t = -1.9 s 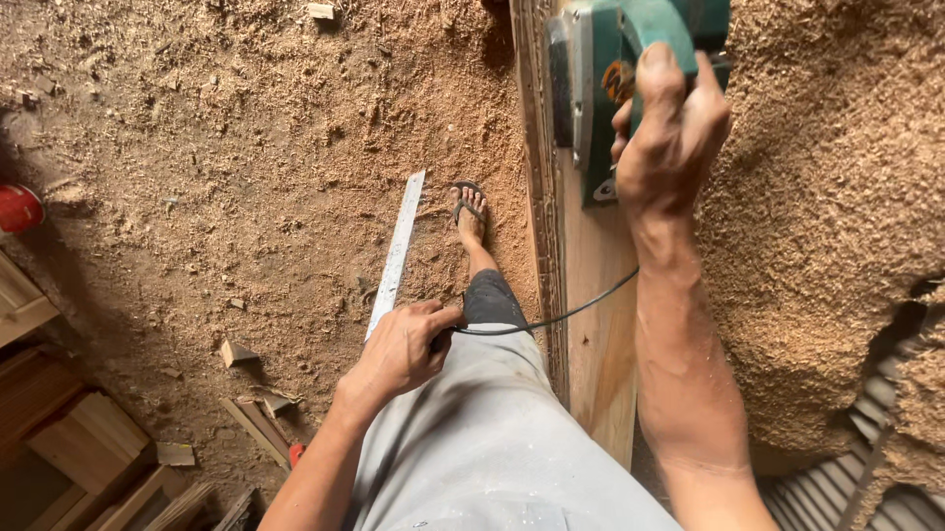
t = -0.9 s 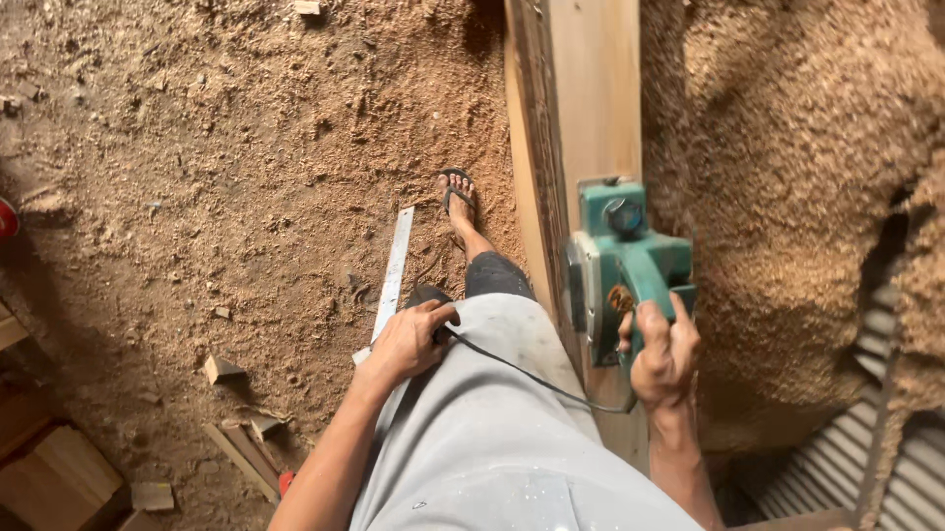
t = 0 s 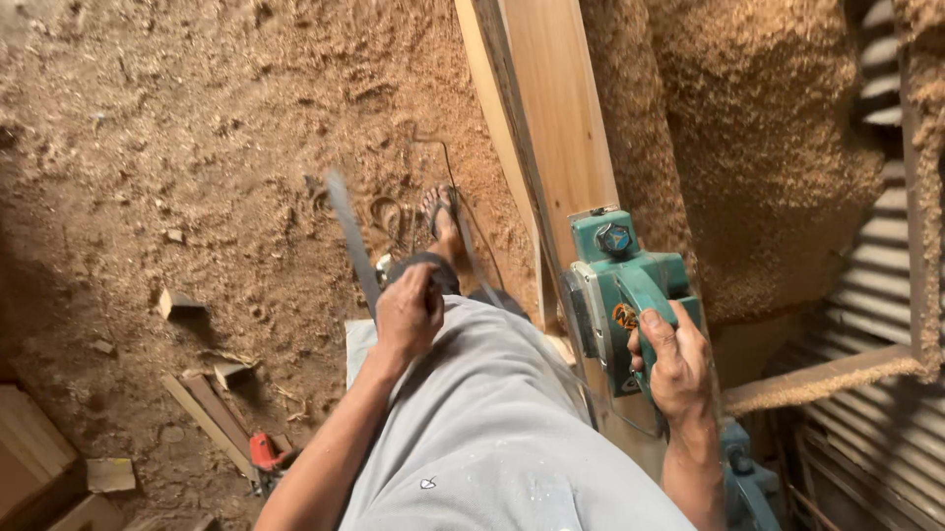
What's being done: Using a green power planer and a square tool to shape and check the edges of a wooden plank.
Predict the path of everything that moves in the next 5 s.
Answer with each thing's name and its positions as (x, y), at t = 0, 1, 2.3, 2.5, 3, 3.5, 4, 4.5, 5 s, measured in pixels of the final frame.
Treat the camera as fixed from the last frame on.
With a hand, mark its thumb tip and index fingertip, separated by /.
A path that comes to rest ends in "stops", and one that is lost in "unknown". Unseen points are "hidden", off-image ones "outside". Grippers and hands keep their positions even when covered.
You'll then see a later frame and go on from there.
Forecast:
green power planer: (628, 295) outside outside outside outside outside outside outside outside
metal try square: (357, 251) (568, 501) outside outside outside (553, 527) outside outside (497, 524)
black power cord: (583, 386) (575, 466) (588, 501) (588, 501) (588, 501) (589, 498) outside outside outside
left hand: (438, 299)/(438, 287) outside outside outside outside outside outside outside outside
right hand: (651, 321)/(639, 337) outside outside outside outside outside outside outside outside

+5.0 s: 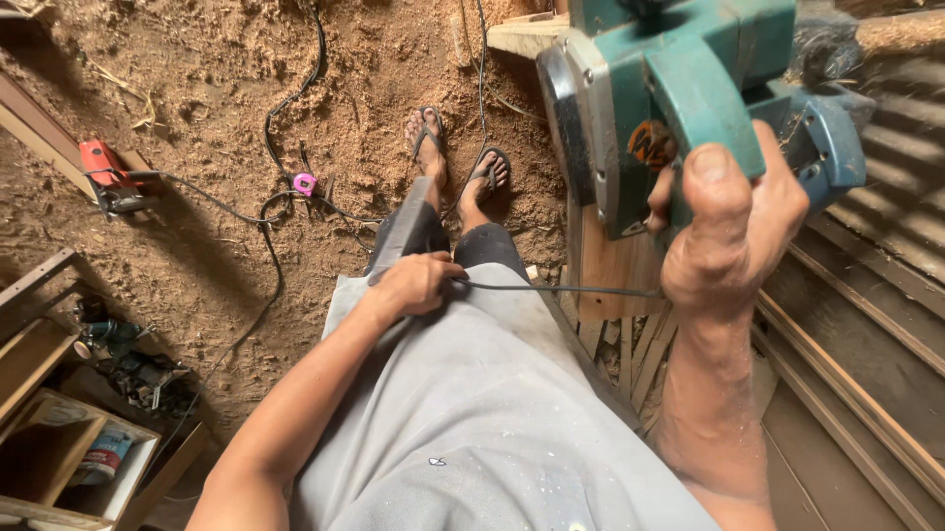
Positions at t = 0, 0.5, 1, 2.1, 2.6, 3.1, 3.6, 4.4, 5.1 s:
green power planer: (664, 100) outside outside hidden hidden hidden hidden hidden hidden
metal try square: (399, 233) (258, 136) (107, 39) outside hidden hidden hidden hidden hidden
black power cord: (558, 288) (494, 219) (424, 140) outside outside hidden hidden hidden hidden
left hand: (439, 300)/(467, 285) (317, 200)/(332, 181) (138, 14)/outside outside unknown
right hand: (709, 159)/(680, 180) outside outside unknown

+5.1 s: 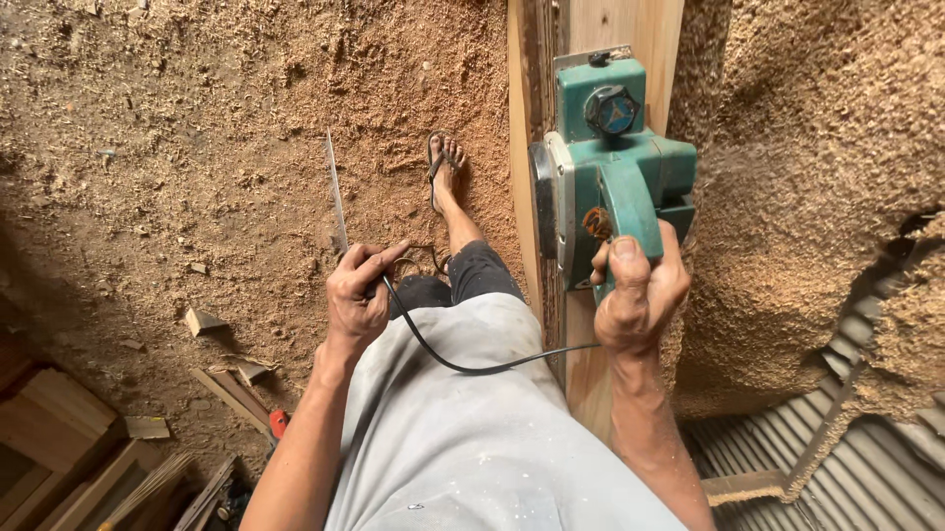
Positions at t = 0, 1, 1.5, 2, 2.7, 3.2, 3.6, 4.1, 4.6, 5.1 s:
green power planer: (613, 174) outside (654, 329) (654, 526) outside outside outside outside outside outside
metal try square: (337, 199) (305, 179) (326, 262) (365, 370) (400, 468) outside outside outside outside outside
long wooden plank: (598, 310) (598, 310) (598, 310) (598, 310) (598, 310) (598, 310) (598, 310) outside outside outside
black power cord: (472, 370) (486, 282) (552, 368) (551, 441) (550, 517) outside outside hidden hidden hidden
left hand: (390, 272)/(406, 255) (354, 251)/(382, 215) (373, 300)/(378, 259) (407, 382)/(405, 364) (460, 458)/(441, 441) (480, 516)/(483, 507) outside outside outside outside
right hand: (623, 248)/(612, 243) outside (712, 354)/(678, 357) outside/(671, 520) outside outside outside outside outside outside

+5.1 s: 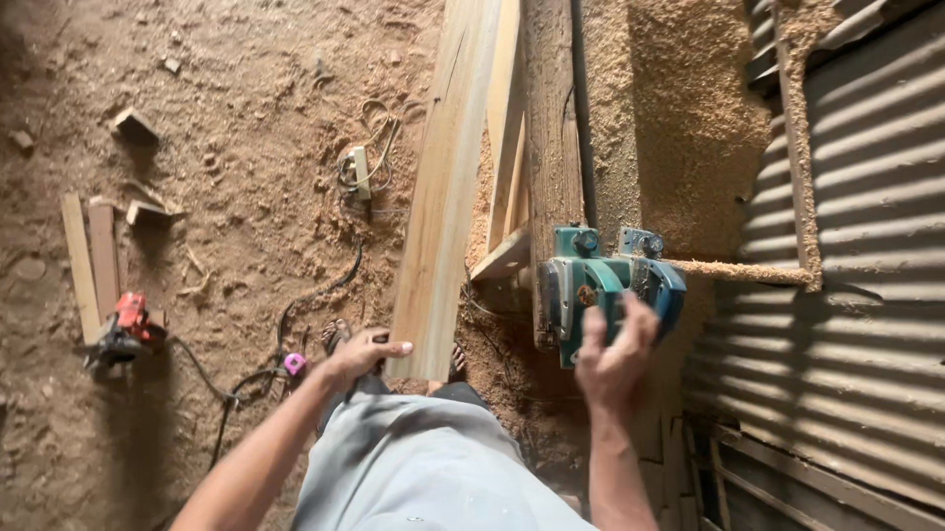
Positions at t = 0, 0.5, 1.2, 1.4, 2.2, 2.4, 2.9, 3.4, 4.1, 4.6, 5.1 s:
metal try square: (337, 386) (276, 365) outside outside outside outside outside outside outside outside outside
long wooden plank: (446, 184) (385, 152) outside outside outside outside outside outside outside outside outside
left hand: (415, 359)/(410, 349) (314, 345)/(340, 333) outside outside outside outside outside outside outside outside outside
right hand: (587, 313)/(617, 298) (344, 327)/(359, 329) outside/(83, 100) outside/(102, 68) outside/(47, 89) outside/(97, 75) outside/(34, 96) outside/(24, 87) (99, 117)/(113, 150) (292, 152)/(283, 127) (330, 166)/(333, 108)

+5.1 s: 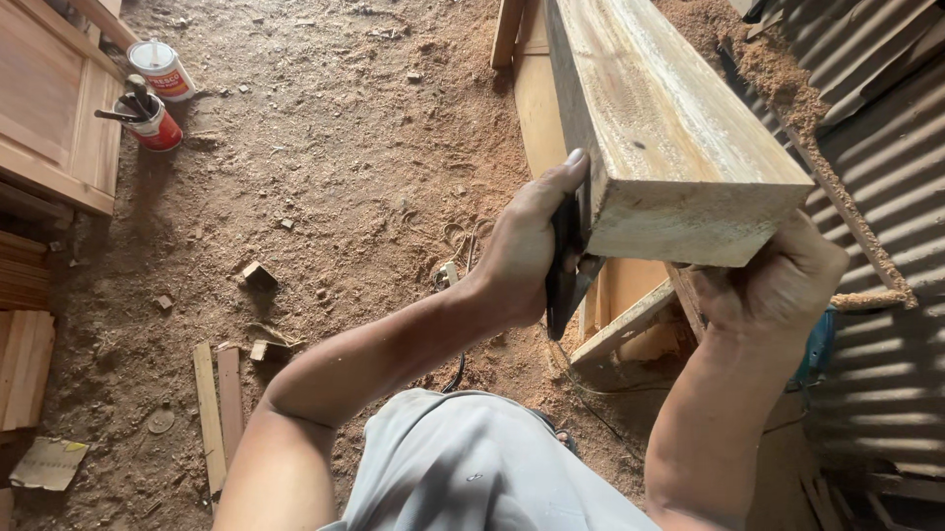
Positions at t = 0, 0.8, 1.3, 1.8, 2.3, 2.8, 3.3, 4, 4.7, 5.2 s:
metal try square: (569, 273) (627, 304) (775, 328) (842, 330) (672, 379) (574, 452) (689, 406) outside (919, 326) (905, 337)
long wooden plank: (664, 118) (539, 122) (575, 150) (620, 155) (589, 224) (569, 263) (640, 246) (692, 140) (661, 137) (641, 141)
left hand: (578, 163)/(587, 221) (635, 143)/(662, 176) (792, 201)/(760, 177) (882, 201)/(828, 179) (674, 288)/(667, 289) (623, 424)/(589, 413) (737, 441)/(683, 359) outside/(934, 265) outside/(863, 259) (929, 293)/(853, 273)
right hand: (754, 209)/(746, 178) (679, 226)/(667, 200) (800, 223)/(757, 215) (870, 221)/(820, 202) (792, 300)/(732, 305) (624, 400)/(624, 426) (804, 357)/(744, 349) outside outside outside

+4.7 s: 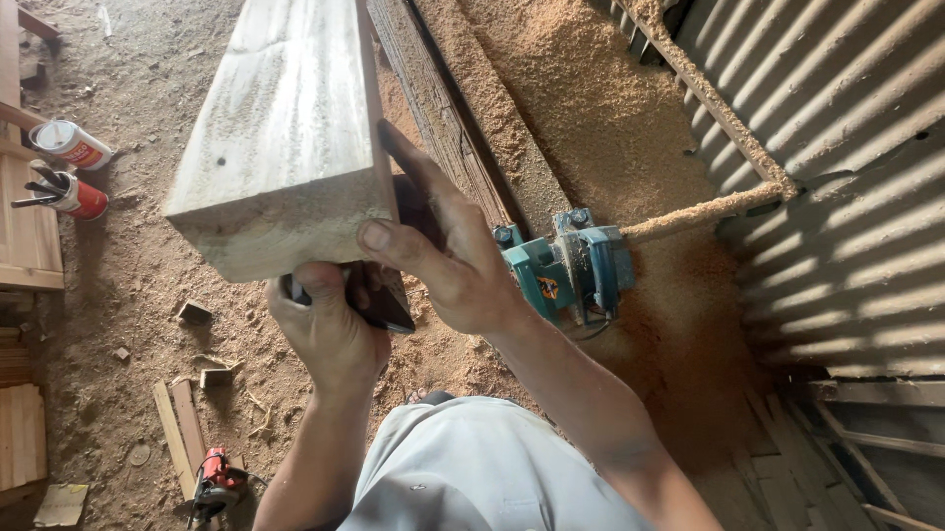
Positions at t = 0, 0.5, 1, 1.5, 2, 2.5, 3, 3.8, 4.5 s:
green power planer: (534, 276) (534, 276) (534, 276) (534, 276) (526, 287) (657, 413) (567, 372) (510, 262) (469, 183)
metal try square: (376, 302) (353, 320) (332, 338) (401, 463) (445, 456) (498, 436) (509, 417) (532, 427) (353, 349)
long wooden plank: (288, 125) (256, 139) (296, 162) (426, 287) (458, 292) (518, 292) (523, 283) stops
black power cord: (75, 477) (75, 477) (75, 477) (75, 477) (75, 477) (75, 477) hidden hidden (451, 343)
left hand: (316, 277)/(327, 241) (275, 287)/(298, 264) (296, 301)/(283, 309) (426, 417)/(427, 401) (463, 428)/(453, 413) (534, 399)/(512, 391) (530, 437)/(530, 400) (573, 467)/(573, 463) (369, 400)/(388, 389)
right hand: (378, 237)/(382, 134) (339, 255)/(349, 146) (363, 260)/(377, 156) (488, 410)/(480, 360) (541, 280)/(542, 298) (709, 430)/(682, 435) (608, 402)/(599, 411) (532, 287)/(536, 307) (488, 189)/(486, 212)

